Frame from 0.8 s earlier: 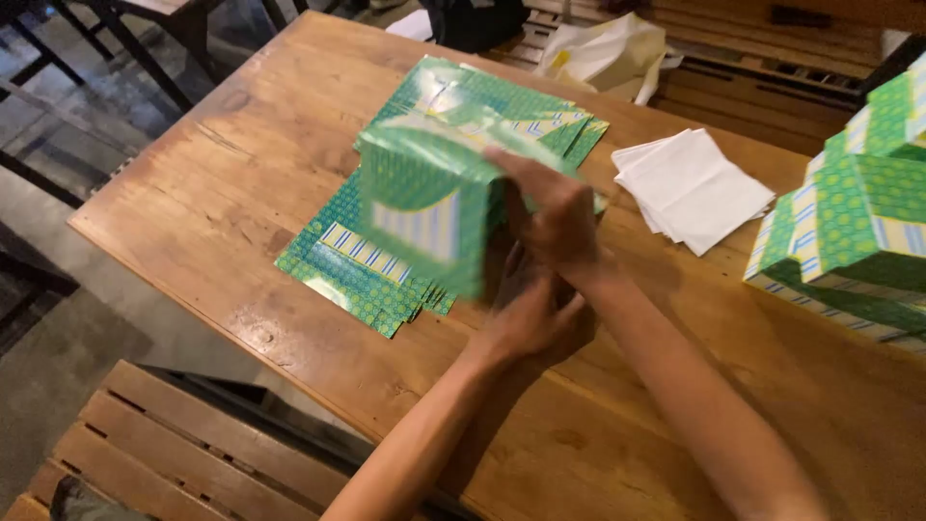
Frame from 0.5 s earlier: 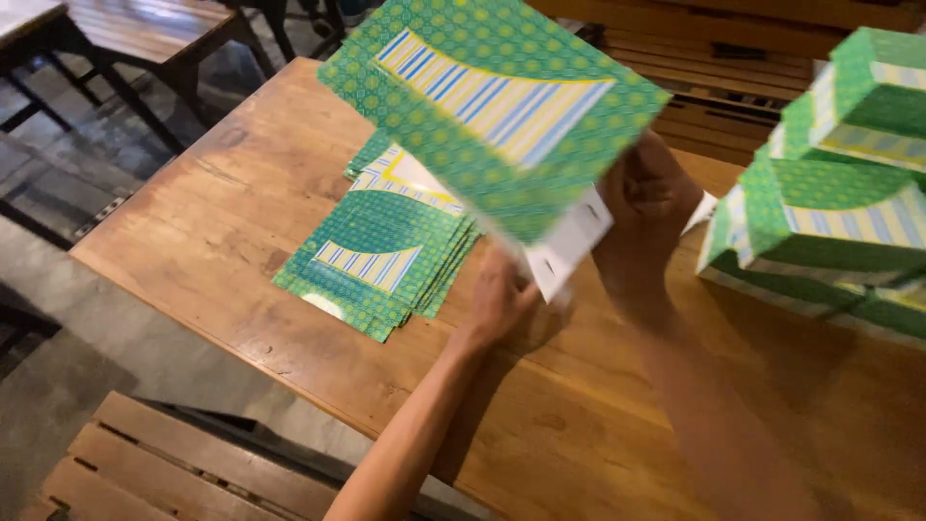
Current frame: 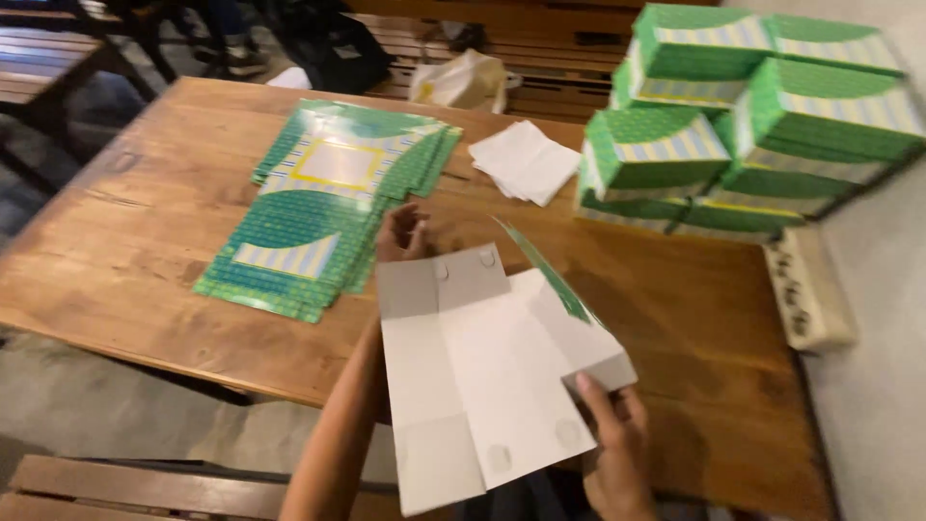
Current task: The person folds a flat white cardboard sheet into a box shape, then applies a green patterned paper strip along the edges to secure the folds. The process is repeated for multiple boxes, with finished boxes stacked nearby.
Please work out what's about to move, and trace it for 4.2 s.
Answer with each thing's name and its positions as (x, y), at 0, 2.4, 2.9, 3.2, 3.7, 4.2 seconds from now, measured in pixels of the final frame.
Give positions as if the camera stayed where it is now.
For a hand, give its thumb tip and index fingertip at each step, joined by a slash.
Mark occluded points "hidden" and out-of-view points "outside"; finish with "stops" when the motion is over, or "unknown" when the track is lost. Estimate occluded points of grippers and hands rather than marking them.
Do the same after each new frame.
green patterned cardboard box blank: (499, 362) (578, 370) (565, 368) (560, 365) (550, 329) (557, 338)
left hand: (421, 223)/(416, 206) (506, 319)/(490, 270) (498, 315)/(487, 268) (493, 309)/(481, 262) (478, 286)/(467, 246) (515, 334)/(508, 284)

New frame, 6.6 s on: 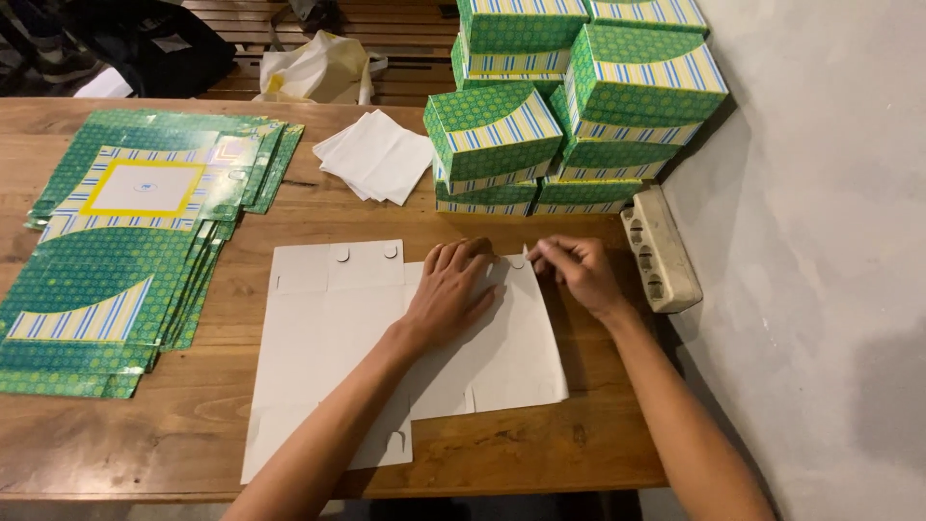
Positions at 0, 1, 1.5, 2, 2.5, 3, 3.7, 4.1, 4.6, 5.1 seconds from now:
green patterned cardboard box blank: (408, 344) (397, 341) (371, 327) stops
left hand: (493, 291)/(498, 265) (504, 357)/(493, 288) (513, 354)/(504, 270) (505, 351)/(505, 280) (501, 350)/(503, 280) stops
right hand: (540, 241)/(529, 255) (520, 275)/(513, 255) (508, 286)/(510, 269) (511, 304)/(506, 256) (505, 365)/(505, 254) (488, 407)/(479, 270) (513, 302)/(514, 248) (514, 317)/(514, 244) (497, 386)/(503, 257) (495, 379)/(496, 258)

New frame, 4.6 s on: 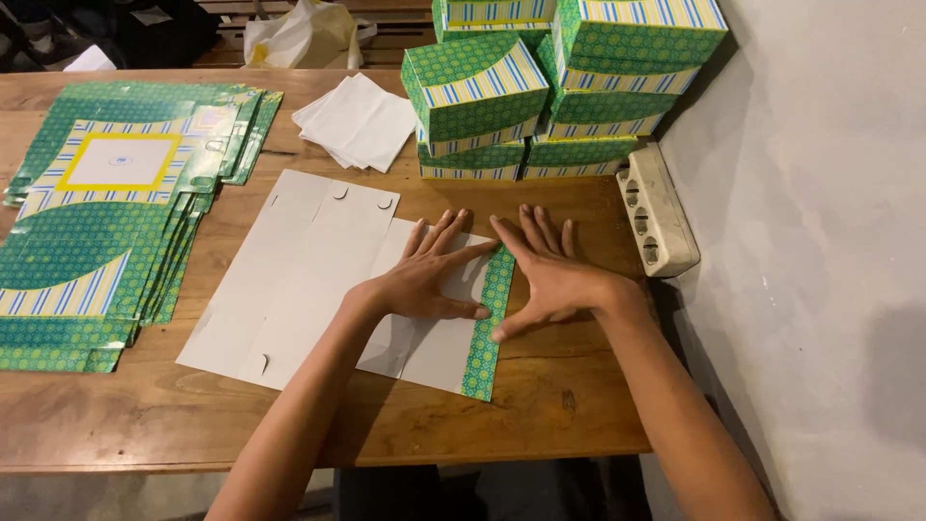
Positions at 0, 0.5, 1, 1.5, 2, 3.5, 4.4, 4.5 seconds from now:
green patterned cardboard box blank: (359, 289) (359, 291) (358, 295) (353, 290) (355, 292) (388, 171) (373, 223) (385, 238)
left hand: (487, 321)/(494, 247) (485, 321)/(493, 248) (486, 322)/(494, 247) (478, 287)/(484, 236) (476, 290)/(476, 223) (61, 169)/(121, 142) (196, 196)/(202, 151) (228, 211)/(228, 173)
right hand: (484, 352)/(491, 220) (482, 344)/(484, 221) (491, 265)/(494, 216) (476, 353)/(473, 223) (452, 365)/(435, 251) (543, 187)/(547, 171) (539, 215)/(526, 201) (534, 235)/(524, 217)

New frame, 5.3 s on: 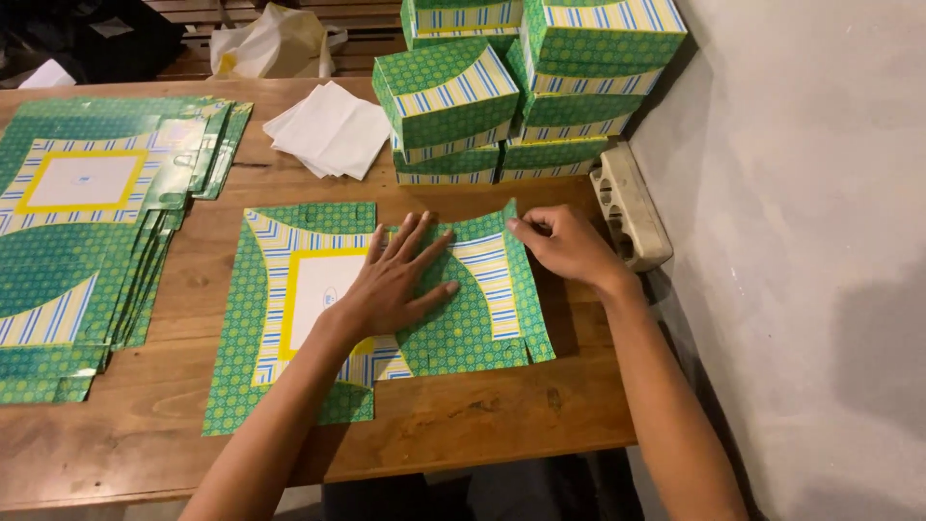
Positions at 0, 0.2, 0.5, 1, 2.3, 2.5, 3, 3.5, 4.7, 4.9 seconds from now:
green patterned cardboard box blank: (379, 307) (364, 304) (346, 308) stops
left hand: (460, 290)/(455, 235) (453, 294)/(455, 243) (460, 290)/(448, 254) (477, 290)/(445, 254) (475, 293)/(447, 234) stops
right hand: (515, 224)/(529, 253) (510, 218)/(539, 254) (501, 258)/(528, 288) (479, 267)/(483, 289) (461, 364)/(464, 227) (459, 380)/(450, 244) (483, 270)/(505, 202) (477, 334)/(485, 218) (472, 306)/(493, 214) (471, 319)/(486, 216)

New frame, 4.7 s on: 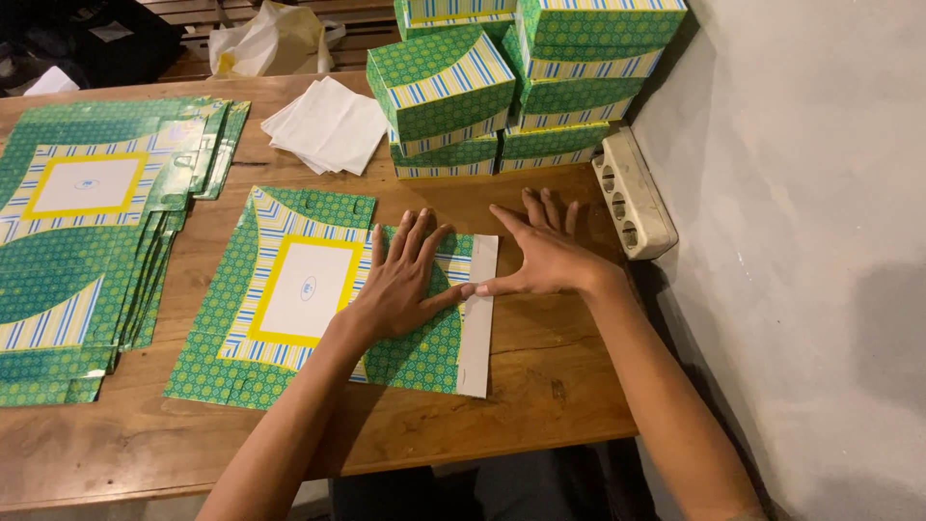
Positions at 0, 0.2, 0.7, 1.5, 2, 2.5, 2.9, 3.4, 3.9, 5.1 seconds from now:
green patterned cardboard box blank: (347, 304) (347, 303) (349, 304) (320, 297) (353, 307) (278, 353) (271, 229) (351, 259) (325, 267) (345, 303)
left hand: (475, 288)/(449, 226) (474, 289)/(450, 227) (457, 268)/(439, 217) (374, 212)/(385, 194) (399, 442)/(451, 455) (296, 487)/(253, 473) (182, 218)/(119, 210) (280, 207)/(245, 196) (207, 199)/(196, 198) (448, 326)/(424, 240)
right hand: (473, 300)/(494, 207) (473, 313)/(486, 209) (468, 363)/(447, 253) (485, 265)/(473, 253) (489, 260)/(485, 262) (457, 275)/(484, 266) (418, 303)/(426, 289) (411, 385)/(446, 393) (426, 401)/(445, 389) (489, 330)/(507, 323)

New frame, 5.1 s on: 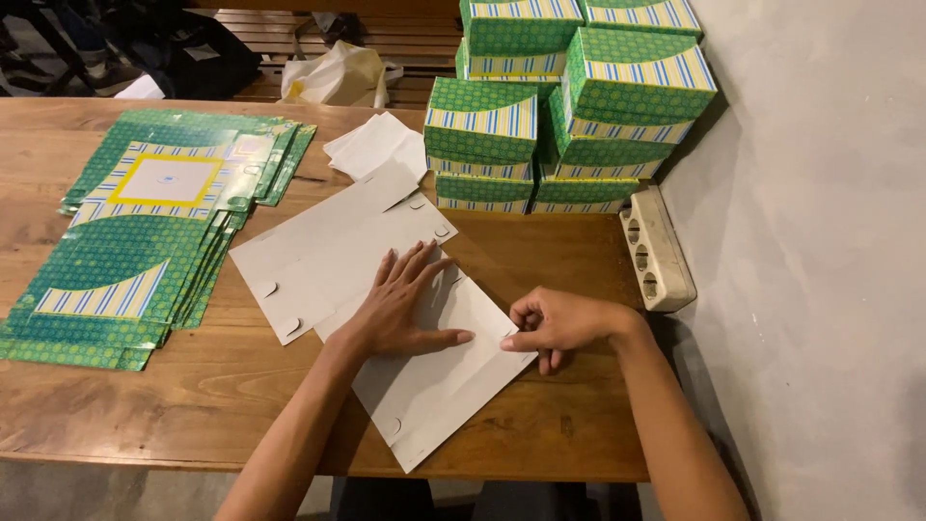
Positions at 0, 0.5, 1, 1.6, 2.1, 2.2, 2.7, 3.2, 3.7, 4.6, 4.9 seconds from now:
left hand: (469, 341)/(456, 260) (472, 357)/(457, 265) (479, 371)/(459, 270) (487, 378)/(469, 268) (487, 380)/(469, 269) (486, 380)/(470, 269) (486, 379)/(469, 269) (486, 381)/(469, 270) (489, 380)/(471, 272) (388, 475)/(375, 444) (401, 467)/(396, 447)
right hand: (507, 350)/(525, 346) (510, 360)/(522, 368) (500, 381)/(498, 378) (489, 372)/(481, 299) (501, 392)/(477, 295) (502, 394)/(478, 296) (490, 365)/(478, 294) (499, 388)/(476, 293) (498, 383)/(477, 291) (487, 383)/(446, 344) (449, 421)/(438, 367)

